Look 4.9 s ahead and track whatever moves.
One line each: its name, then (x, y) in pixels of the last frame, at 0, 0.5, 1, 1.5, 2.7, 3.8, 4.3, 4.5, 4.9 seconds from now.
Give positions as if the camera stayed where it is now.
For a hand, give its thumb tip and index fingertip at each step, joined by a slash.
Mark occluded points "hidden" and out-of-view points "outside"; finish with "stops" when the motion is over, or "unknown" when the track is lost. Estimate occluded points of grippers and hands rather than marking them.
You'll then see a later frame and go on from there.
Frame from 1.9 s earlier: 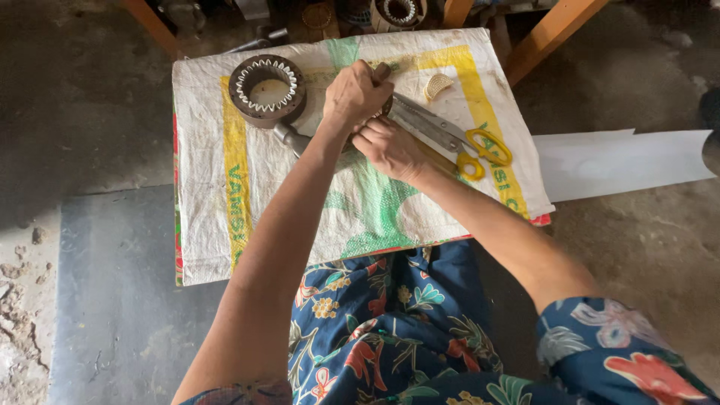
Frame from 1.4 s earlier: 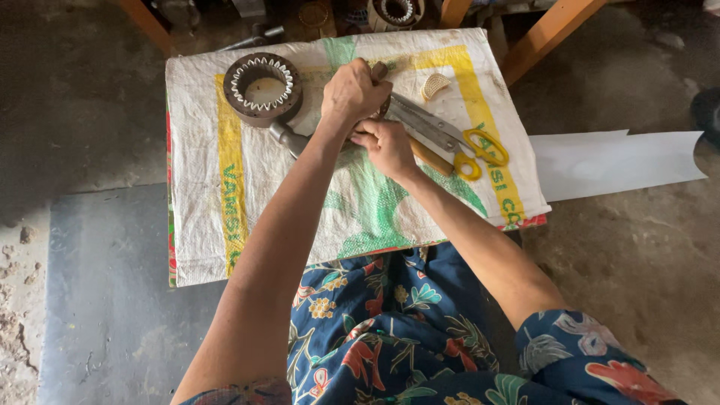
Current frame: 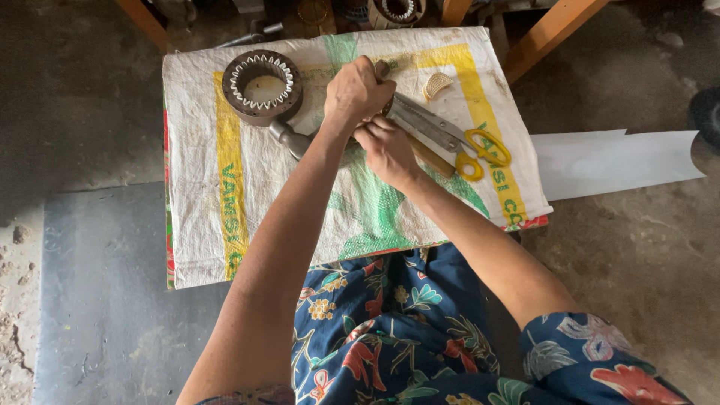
dark slotted metal stator ring: (369, 114) (367, 115) (368, 115) (365, 114) (354, 121) (358, 119) stops
left hand: (385, 86)/(367, 81) (386, 82)/(365, 78) (386, 85)/(365, 77) (382, 85)/(364, 80) (357, 90)/(348, 115) (382, 78)/(360, 83) (385, 71)/(360, 88) (382, 73)/(356, 81) (378, 78)/(358, 84)
right hand: (363, 132)/(355, 131) (365, 132)/(361, 130) (371, 128)/(362, 126) (353, 131)/(348, 127) (392, 137)/(389, 132) (361, 133)/(356, 132) (361, 130)/(363, 132) (349, 136)/(345, 136) (356, 131)/(358, 131)

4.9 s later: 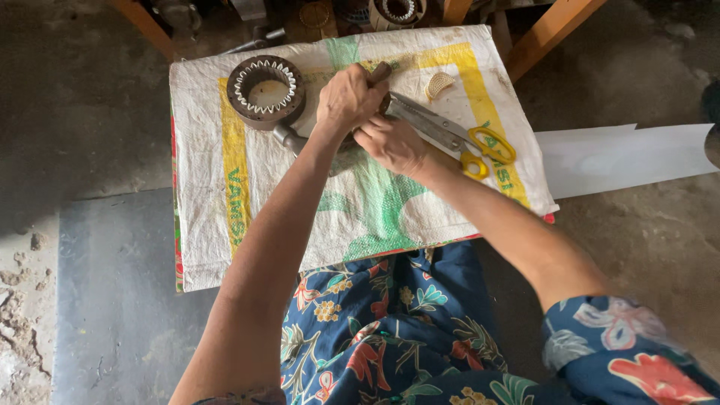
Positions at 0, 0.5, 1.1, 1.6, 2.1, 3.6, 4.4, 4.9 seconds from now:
right hand: (362, 134)/(363, 134) (368, 135)/(368, 136) (369, 140)/(368, 141) (359, 137)/(358, 139) (356, 138)/(348, 135) (358, 132)/(352, 132) (357, 140)/(350, 140) (361, 144)/(356, 144)

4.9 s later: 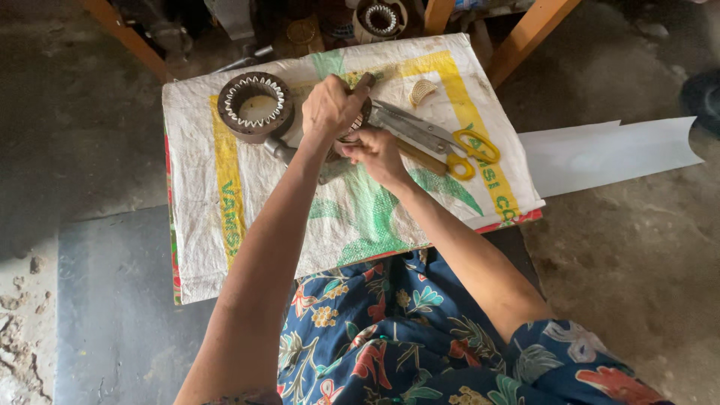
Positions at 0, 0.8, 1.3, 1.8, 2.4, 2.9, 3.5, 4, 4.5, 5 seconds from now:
dark slotted metal stator ring: (348, 126) (352, 127) (358, 125) stops
small flat metal scraper blade: (348, 143) (393, 136) (371, 139) hidden hidden hidden hidden hidden hidden hidden
left hand: (369, 81)/(343, 100) (347, 96)/(337, 125) (383, 94)/(373, 94) (388, 95)/(367, 92) (387, 97)/(367, 98) (391, 92)/(363, 95) (385, 92)/(357, 95) (386, 94)/(357, 97) (384, 93)/(359, 101) (379, 94)/(359, 107)
right hand: (353, 149)/(348, 149) (397, 142)/(394, 136) (379, 146)/(374, 138) (359, 142)/(355, 143) (358, 137)/(353, 133) (355, 143)/(352, 140) (363, 134)/(358, 133) (354, 143)/(348, 142) (352, 144)/(351, 145) (351, 138)/(348, 140)

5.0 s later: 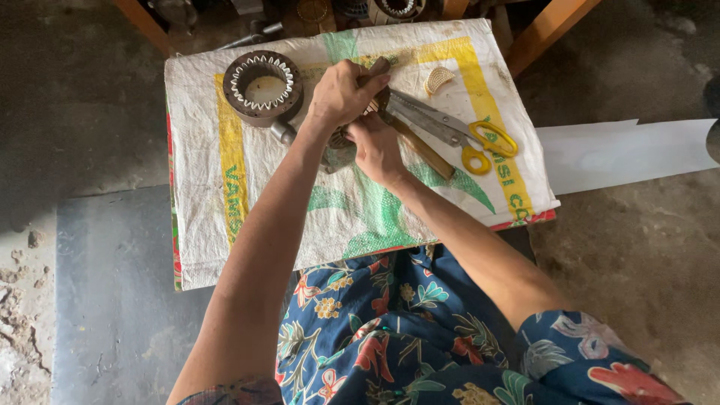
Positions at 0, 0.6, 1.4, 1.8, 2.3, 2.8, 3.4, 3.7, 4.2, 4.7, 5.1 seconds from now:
small flat metal scraper blade: hidden hidden hidden (354, 133) (357, 131) (359, 129) (396, 118) (406, 122) (404, 118) (401, 121) (389, 127)
left hand: (381, 81)/(361, 94) (386, 79)/(353, 79) (381, 79)/(356, 92) (385, 79)/(356, 86) (384, 80)/(359, 92) (390, 79)/(359, 79) (365, 110)/(356, 114) (400, 121)/(379, 106) (361, 57)/(337, 72) (388, 85)/(374, 103) (394, 76)/(373, 72)
right hand: (351, 127)/(348, 129) (348, 128)/(345, 134) (358, 133)/(354, 135) (349, 135)/(346, 136) (347, 129)/(344, 135) (359, 131)/(357, 135) (399, 123)/(392, 119) (406, 124)/(401, 115) (407, 120)/(403, 116) (400, 122)/(412, 102) (388, 131)/(398, 123)

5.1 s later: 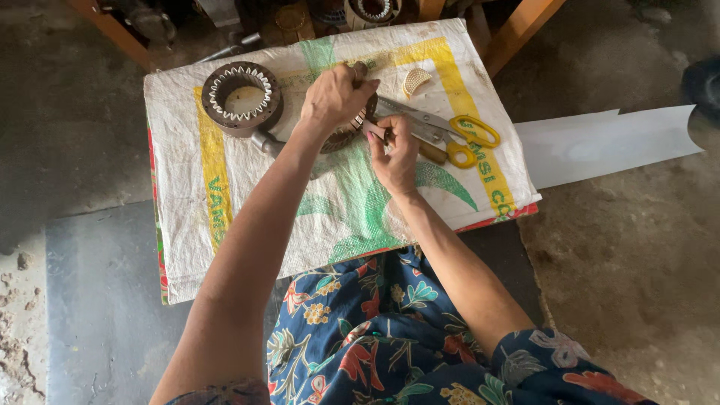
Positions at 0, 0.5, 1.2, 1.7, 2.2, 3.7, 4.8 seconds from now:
small flat metal scraper blade: (372, 129) hidden hidden hidden hidden hidden (338, 140)
left hand: (376, 80)/(355, 77) (376, 82)/(360, 85) (377, 84)/(363, 89) (377, 85)/(364, 92) (375, 88)/(358, 94) (376, 85)/(359, 88) (372, 81)/(356, 81)
right hand: (372, 134)/(381, 125) (351, 142)/(349, 134) (348, 139)/(340, 137) (359, 138)/(347, 133) (349, 136)/(348, 136) (350, 143)/(341, 143) (343, 143)/(337, 142)

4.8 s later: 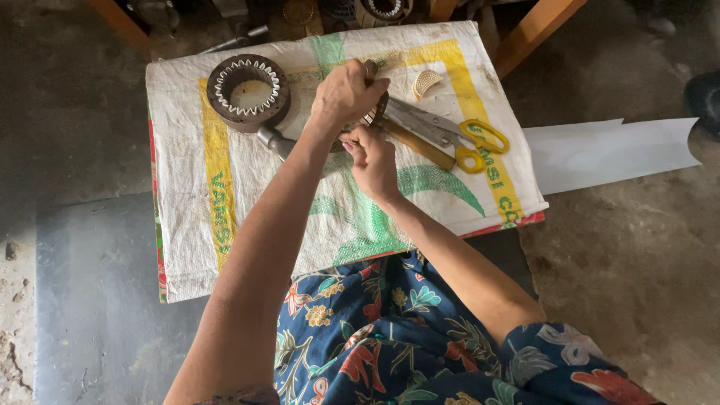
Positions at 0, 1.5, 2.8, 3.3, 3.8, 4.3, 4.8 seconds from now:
small flat metal scraper blade: (348, 138) (392, 124) (399, 134) (373, 133) (359, 119) (364, 116) hidden
left hand: (386, 80)/(368, 79) (389, 88)/(364, 91) (372, 76)/(355, 79) (375, 73)/(373, 72) (365, 67)/(352, 72) (371, 67)/(364, 66) (366, 69)/(353, 75)
right hand: (353, 142)/(347, 140) (404, 134)/(399, 123) (405, 131)/(408, 122) (371, 136)/(370, 127) (362, 115)/(355, 110) (371, 123)/(366, 115) (362, 117)/(356, 114)

